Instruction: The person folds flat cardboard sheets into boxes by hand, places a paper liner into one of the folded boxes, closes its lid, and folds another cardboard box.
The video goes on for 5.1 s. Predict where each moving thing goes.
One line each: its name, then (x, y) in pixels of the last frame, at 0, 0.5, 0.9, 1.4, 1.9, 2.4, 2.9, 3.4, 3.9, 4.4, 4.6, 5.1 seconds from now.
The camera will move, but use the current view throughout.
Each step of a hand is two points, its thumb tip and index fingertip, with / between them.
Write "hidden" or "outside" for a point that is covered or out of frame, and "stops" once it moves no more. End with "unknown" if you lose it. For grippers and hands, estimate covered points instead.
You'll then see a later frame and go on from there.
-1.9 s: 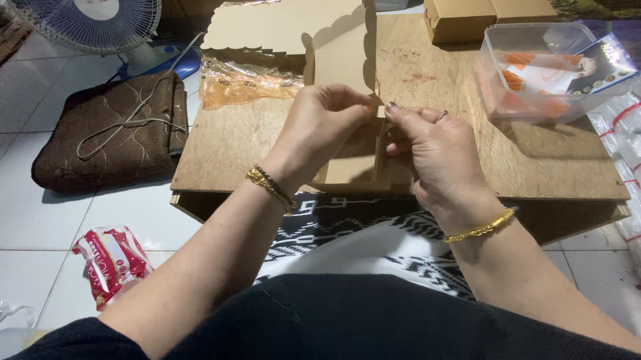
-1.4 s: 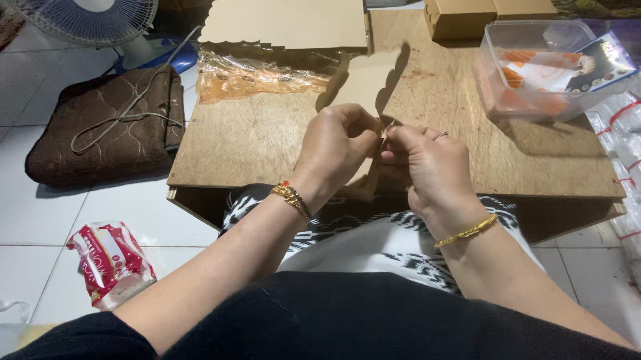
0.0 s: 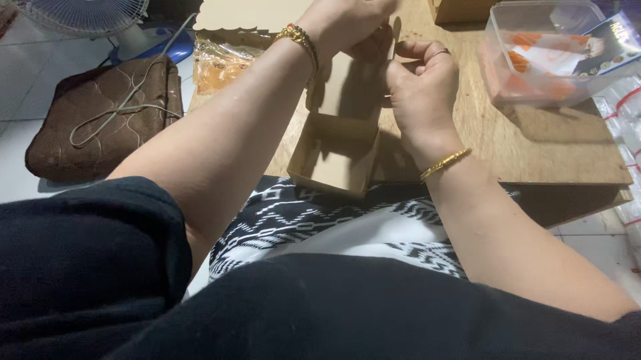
brown cardboard box with scalloped lid: (344, 120) (354, 117) (351, 123) (359, 125) (374, 121) (371, 126) (366, 127) (370, 139) (372, 142) (374, 144) (375, 145) (371, 131)
left hand: (382, 3)/(384, 30) (338, 54)/(311, 28) (333, 57)/(336, 31) (350, 26)/(360, 16) outside/(433, 9) (389, 32)/(396, 34) (358, 19)/(378, 21) (348, 39)/(366, 44) (352, 44)/(371, 47) (351, 46)/(374, 46) (353, 50)/(369, 46) (367, 40)/(381, 32)
right hand: (386, 57)/(398, 47) (412, 65)/(417, 56) (413, 79)/(419, 49) (424, 56)/(420, 40) (439, 36)/(445, 51) (423, 30)/(421, 43) (401, 6)/(398, 17) (377, 16)/(372, 28) (384, 24)/(374, 35) (388, 26)/(387, 40) stops

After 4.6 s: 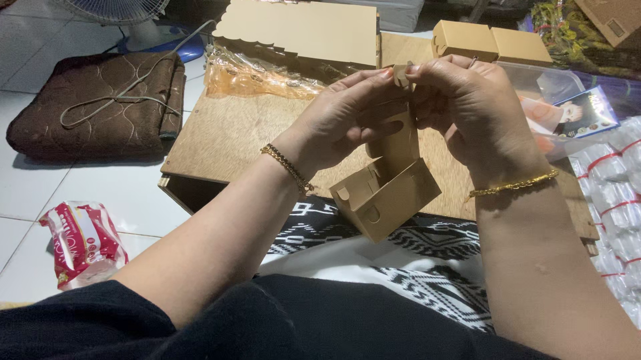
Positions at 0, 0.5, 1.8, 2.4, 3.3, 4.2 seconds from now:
brown cardboard box with scalloped lid: (389, 168) (387, 155) (399, 154) (414, 122) (408, 156) (405, 139)
left hand: (383, 79)/(396, 78) (398, 73)/(410, 68) (409, 71)/(415, 67) (398, 23)/(400, 47) (411, 224)/(391, 209) (399, 195)/(391, 200)
right hand: (422, 66)/(418, 78) (421, 67)/(419, 74) (415, 74)/(423, 79) (433, 43)/(417, 32) (431, 186)/(436, 197) (414, 202)/(414, 212)

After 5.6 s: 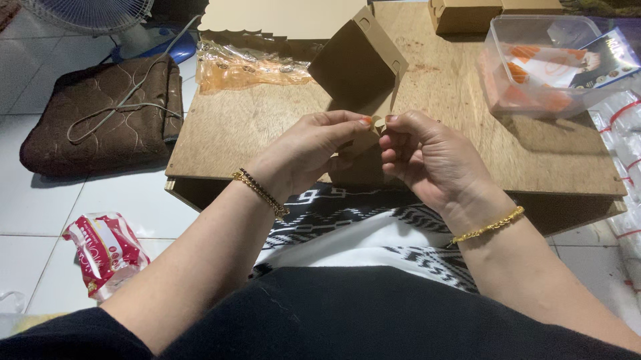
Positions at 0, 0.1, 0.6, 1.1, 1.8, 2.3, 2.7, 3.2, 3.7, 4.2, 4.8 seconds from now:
brown cardboard box with scalloped lid: (359, 95) (360, 95) (364, 98) (392, 89) (386, 87) (408, 99) (420, 104) (421, 123) (385, 102) (409, 85) (409, 85)
left hand: (366, 125)/(373, 128) (368, 128)/(373, 131) (373, 130)/(378, 136) (354, 139)/(365, 104) (347, 119)/(357, 87) (346, 96)/(335, 59) (359, 102)/(351, 85) (365, 87)/(364, 67) (349, 59)/(339, 21) (355, 58)/(331, 23) (424, 31)/(429, 8)
right hand: (396, 118)/(391, 124) (395, 119)/(390, 125) (395, 124)/(394, 131) (389, 128)/(383, 107) (356, 124)/(355, 118) (358, 106)/(360, 105) (367, 96)/(371, 94) (371, 75)/(369, 80) (498, 29)/(497, 26) (527, 76)/(538, 71) (546, 66)/(558, 42)

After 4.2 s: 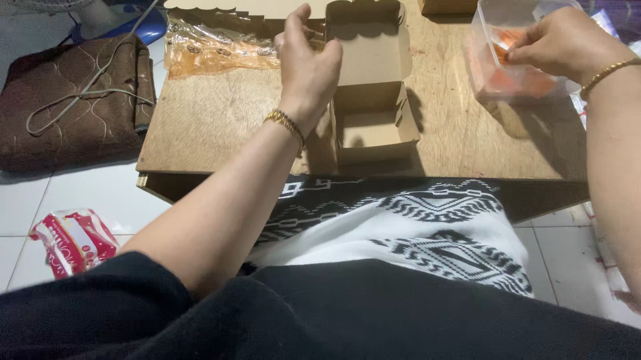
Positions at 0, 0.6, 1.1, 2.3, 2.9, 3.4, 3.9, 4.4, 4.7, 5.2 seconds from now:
brown cardboard box with scalloped lid: (371, 88) (371, 88) (371, 88) (371, 88) (371, 88) (371, 88) (371, 88) (365, 75) (370, 76) (370, 82)
white paper liner with orange print: (521, 48) (533, 41) (550, 27) (520, 38) (383, 106) (377, 115) (347, 115) (346, 113) (351, 118) (347, 123)
left hand: (332, 46)/(305, 7) (403, 15)/outside (516, 45)/(528, 19) (479, 43)/(478, 56) (338, 104)/(330, 117) (338, 109)/(325, 122) (340, 113)/(325, 123) (343, 102)/(325, 122) (334, 102)/(328, 119) (331, 107)/(325, 122)
right hand: (511, 61)/(522, 55) (531, 50)/(543, 24) (546, 26)/(556, 8) (553, 16)/outside (425, 101)/(438, 76) (398, 78)/(406, 60) (344, 128)/(343, 95) (349, 130)/(348, 102) (345, 137)/(346, 106) (349, 144)/(344, 110)

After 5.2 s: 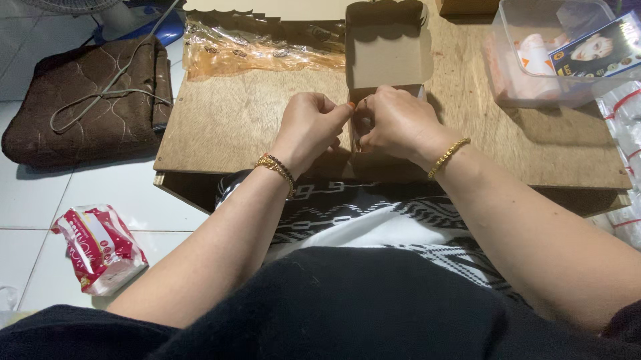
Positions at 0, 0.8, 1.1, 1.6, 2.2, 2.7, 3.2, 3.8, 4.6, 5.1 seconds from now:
brown cardboard box with scalloped lid: (389, 84) (392, 90) (396, 87) (397, 90) (394, 90) (392, 90) (388, 91) (397, 96) (396, 124) (391, 131)
white paper liner with orange print: (363, 125) (389, 132) (409, 136) (411, 136) (385, 137) (385, 137) (385, 137) (385, 137) hidden hidden
left hand: (348, 109)/(341, 124) (384, 93)/(377, 97) (406, 121)/(403, 118) (414, 145)/(417, 111) (368, 80)/(357, 77) (353, 113)/(345, 105) (358, 51)/(346, 67) (354, 65)/(357, 68) (348, 99)/(360, 97) (359, 129)/(347, 104)
right hand: (364, 146)/(360, 113) (440, 80)/(446, 66) (427, 101)/(430, 100) (429, 102)/(431, 102) (421, 88)/(420, 78) (358, 144)/(362, 115) (444, 62)/(445, 75) (446, 88)/(440, 79) (440, 115)/(430, 103) (432, 125)/(431, 105)

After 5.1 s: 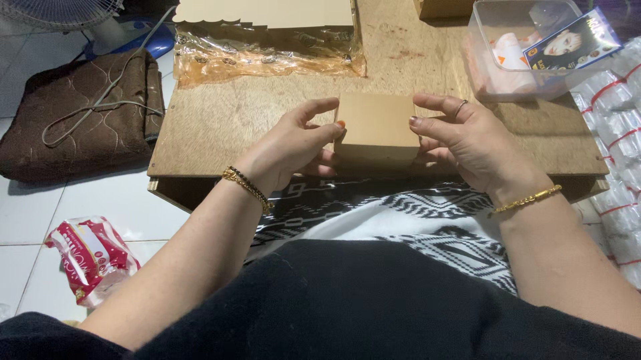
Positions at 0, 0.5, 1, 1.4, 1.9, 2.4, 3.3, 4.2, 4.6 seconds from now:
left hand: (344, 129)/(332, 106) (345, 129)/(333, 108) (345, 133)/(332, 110) (344, 135)/(330, 113) (339, 133)/(328, 114) (343, 134)/(338, 145) (381, 63)/(378, 65) (281, 51)/(279, 41) (281, 50)/(280, 40)
right hand: (415, 123)/(414, 102) (413, 124)/(413, 102) (412, 133)/(411, 101) (409, 140)/(405, 104) (406, 141)/(403, 103) (401, 141)/(400, 137) (411, 10)/(418, 15) (299, 21)/(314, 27) (322, 34)/(332, 37)

